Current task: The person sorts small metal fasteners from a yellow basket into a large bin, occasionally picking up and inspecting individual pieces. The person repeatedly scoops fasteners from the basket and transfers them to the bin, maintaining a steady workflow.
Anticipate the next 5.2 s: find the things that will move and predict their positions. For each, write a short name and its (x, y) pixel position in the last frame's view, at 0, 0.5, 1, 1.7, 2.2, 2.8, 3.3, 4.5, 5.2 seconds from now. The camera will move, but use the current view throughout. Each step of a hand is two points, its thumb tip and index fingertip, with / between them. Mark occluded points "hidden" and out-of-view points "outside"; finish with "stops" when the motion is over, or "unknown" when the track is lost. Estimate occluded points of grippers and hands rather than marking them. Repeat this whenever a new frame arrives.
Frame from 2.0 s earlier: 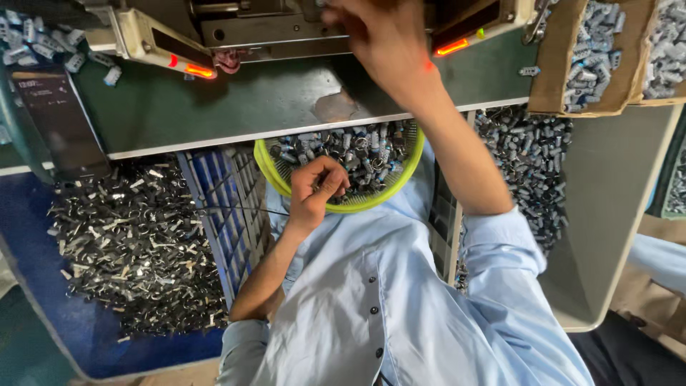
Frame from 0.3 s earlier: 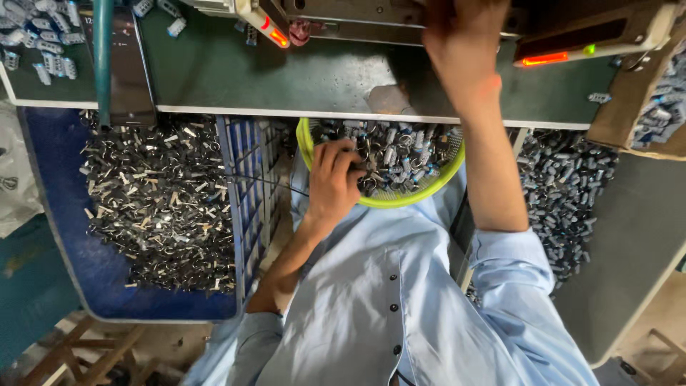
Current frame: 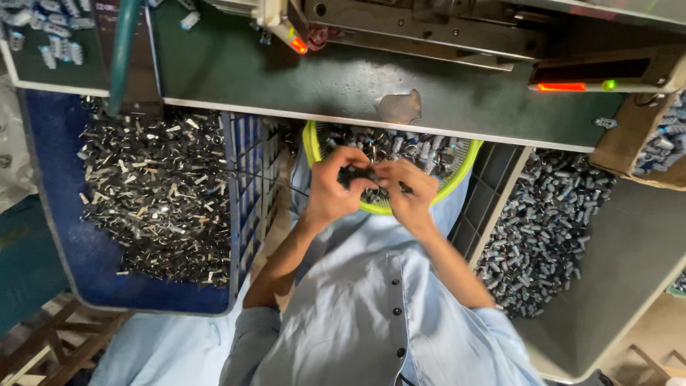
small grey and blue fastener: (372, 175) (392, 170) (416, 154) hidden hidden hidden hidden hidden hidden
small grey and blue fastener: hidden hidden hidden hidden (373, 172) (443, 100) hidden hidden hidden
left hand: (370, 179)/(362, 167) (380, 184)/(375, 178) (339, 180)/(338, 173) (323, 187)/(329, 187) (360, 178)/(358, 171) (348, 189)/(343, 177) (373, 173)/(372, 155) (385, 187)/(378, 176) (366, 188)/(381, 182)
right hand: (388, 169)/(385, 170) (389, 170)/(409, 163) (411, 163)/(422, 144) (405, 162)/(378, 146) (376, 178)/(390, 168) (434, 100)/(462, 98) unknown

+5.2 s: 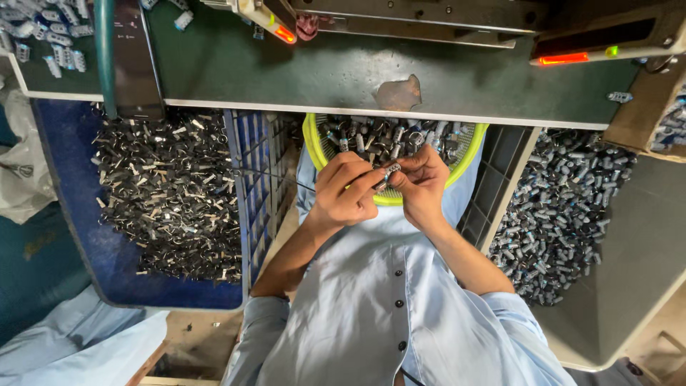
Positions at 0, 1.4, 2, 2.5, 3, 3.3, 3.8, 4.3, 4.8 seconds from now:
small grey and blue fastener: (392, 168) (394, 170) (422, 127) outside hidden hidden hidden hidden hidden
small grey and blue fastener: hidden hidden hidden hidden (379, 165) (393, 154) (448, 69) hidden hidden
left hand: (366, 177)/(379, 169) (367, 178)/(381, 169) (342, 175)/(347, 171) (338, 180)/(346, 186) (366, 168)/(355, 154) (371, 165)/(375, 159) (347, 184)/(344, 173) (393, 152)/(382, 145) (361, 156)/(367, 145)
right hand: (392, 174)/(409, 169) (392, 182)/(406, 169) (420, 128)/(437, 121) outside (385, 162)/(388, 157) (400, 158)/(412, 150) (450, 68)/(466, 67) (466, 29)/(461, 15) (385, 164)/(388, 145)

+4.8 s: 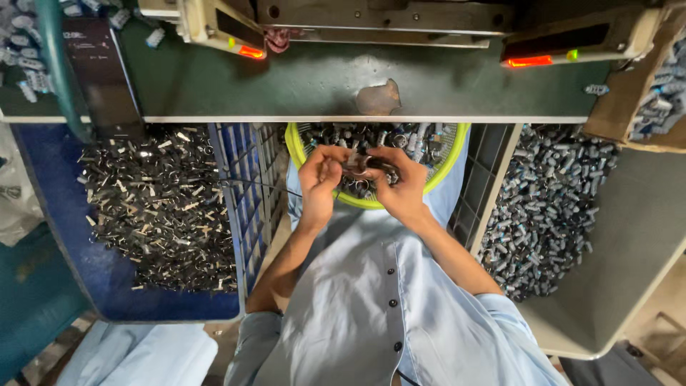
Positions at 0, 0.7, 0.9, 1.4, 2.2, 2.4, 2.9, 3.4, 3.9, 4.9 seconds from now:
small grey and blue fastener: hidden hidden hidden (391, 160) (380, 176) (375, 196) (421, 41) hidden hidden hidden
left hand: (344, 162)/(349, 151) (347, 186)/(352, 174) (366, 180)/(362, 163) (368, 164)/(376, 160) (374, 179)/(371, 168) (370, 186)/(370, 190) (303, 171)/(324, 163) (317, 178)/(327, 173) (353, 168)/(347, 166) (369, 166)/(388, 146)
right hand: (369, 167)/(371, 148) (387, 148)/(387, 128) (411, 158)/(399, 146) (389, 161)/(408, 153) (378, 178)/(392, 165) (385, 190)/(395, 189) (431, 41)/(447, 39) (369, 136)/(372, 111) (369, 165)/(386, 152) (430, 32)/(416, 28)

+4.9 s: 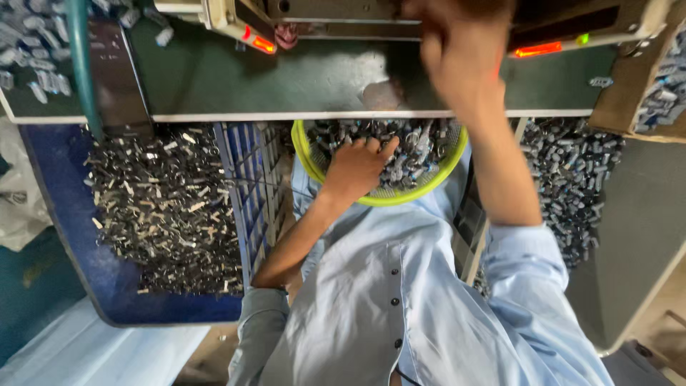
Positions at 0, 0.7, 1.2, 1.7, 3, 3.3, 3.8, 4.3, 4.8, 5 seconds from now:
small grey and blue fastener: hidden (387, 163) (400, 149) (385, 132) hidden hidden hidden hidden hidden hidden
small grey and blue fastener: hidden hidden hidden hidden hidden hidden hidden (393, 159) (420, 95) hidden
left hand: (375, 162)/(394, 142) (384, 167)/(378, 154) (381, 174)/(378, 169) (317, 173)/(335, 182) (359, 171)/(354, 162) (367, 167)/(379, 145) (375, 162)/(380, 148) (380, 164)/(377, 158) (343, 156)/(346, 155) (355, 163)/(356, 173)
right hand: (437, 25)/(423, 21) (412, 160)/(412, 155) (396, 152)/(413, 141) (380, 142)/(396, 122) outside outside (380, 165)/(388, 145) (403, 157)/(414, 154) (418, 101)/(444, 91) outside

